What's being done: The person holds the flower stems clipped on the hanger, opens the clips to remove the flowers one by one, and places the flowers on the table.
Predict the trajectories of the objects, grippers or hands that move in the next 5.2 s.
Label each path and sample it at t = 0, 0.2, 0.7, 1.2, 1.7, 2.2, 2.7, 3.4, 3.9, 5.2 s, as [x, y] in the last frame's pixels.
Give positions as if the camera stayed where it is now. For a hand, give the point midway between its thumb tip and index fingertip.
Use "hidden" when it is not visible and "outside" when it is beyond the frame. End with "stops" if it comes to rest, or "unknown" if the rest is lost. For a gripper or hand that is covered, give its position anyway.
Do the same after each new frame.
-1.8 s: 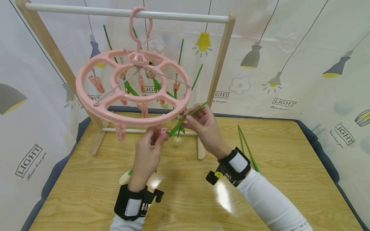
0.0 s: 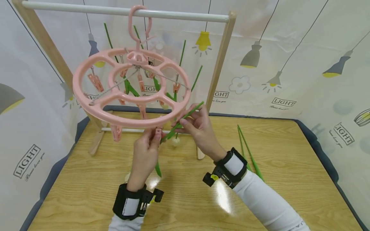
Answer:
white tulip with green stem: [168, 137] [167, 140] [187, 141] [214, 131] [239, 123] [253, 123] [266, 128] [275, 139] [271, 150] [259, 163]
left hand: [164, 130] [163, 131] [159, 128] [156, 128] [153, 128] stops
right hand: [184, 114] [188, 113] [201, 111] [224, 97] [244, 87] [257, 84] [265, 89] [268, 104] [259, 116] [249, 137]

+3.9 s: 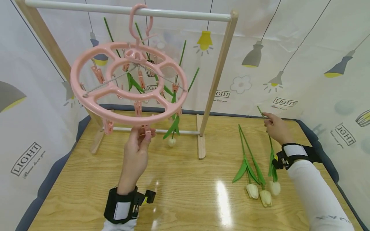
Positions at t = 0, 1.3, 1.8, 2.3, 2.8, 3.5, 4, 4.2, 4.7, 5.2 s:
white tulip with green stem: [272, 150] [260, 163] [260, 164] [257, 163] [258, 162] [259, 159] stops
right hand: [260, 116] [250, 136] [247, 141] [246, 138] [246, 136] [236, 125] [207, 121] [198, 111] [193, 96] [189, 102]

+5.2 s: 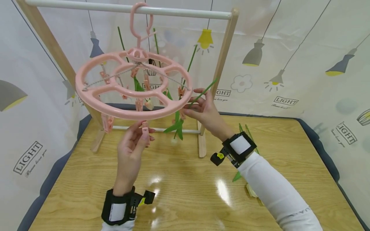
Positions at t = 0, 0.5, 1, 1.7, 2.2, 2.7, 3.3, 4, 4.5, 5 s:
white tulip with green stem: [186, 110] [187, 114] [184, 116] [180, 122] [175, 125] [172, 129] [167, 128] stops
left hand: [150, 126] [150, 126] [151, 125] [164, 137] [169, 132] [167, 130] [166, 133] [165, 126] [166, 125] [165, 128]
right hand: [190, 101] [184, 107] [182, 112] [177, 118] [172, 121] [167, 123] [180, 112] [186, 110] [189, 108] [188, 108]

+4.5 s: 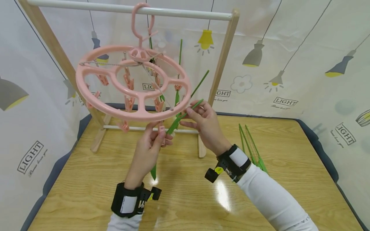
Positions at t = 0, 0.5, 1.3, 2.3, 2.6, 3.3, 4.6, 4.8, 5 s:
white tulip with green stem: [171, 129] [170, 129] [170, 129] [177, 133] [184, 131] [220, 122] [274, 116] [279, 119] [286, 124]
left hand: [167, 125] [165, 128] [165, 126] [162, 127] [161, 125] [160, 125] stops
right hand: [189, 108] [189, 108] [184, 110] [191, 107] [201, 103] [234, 89] [284, 81] [286, 84] [288, 89]

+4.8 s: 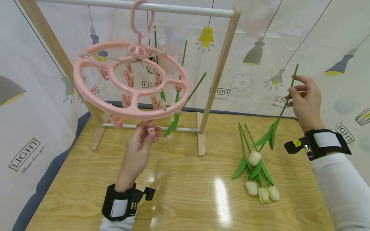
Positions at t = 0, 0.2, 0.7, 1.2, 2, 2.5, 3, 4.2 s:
white tulip with green stem: [279, 118] [286, 123] [290, 134] [284, 148] [275, 162] [266, 158] [262, 156] [263, 155]
right hand: [286, 83] [289, 88] [282, 100] [269, 116] [256, 123] [254, 133] [249, 137] [252, 136]

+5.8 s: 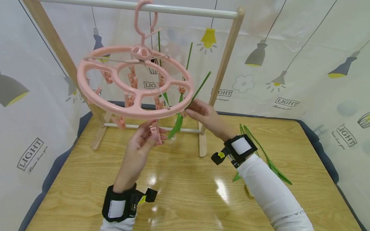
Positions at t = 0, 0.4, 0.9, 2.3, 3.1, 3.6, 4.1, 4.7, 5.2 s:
white tulip with green stem: [183, 114] [183, 112] [186, 114] [180, 125] [175, 128] [175, 129] [172, 130] [172, 129] [175, 132]
left hand: [160, 125] [158, 125] [156, 125] [157, 126] [166, 124] [172, 123] stops
right hand: [186, 105] [184, 105] [187, 105] [177, 116] [170, 122] [168, 123] [172, 121] [189, 111] [192, 106]

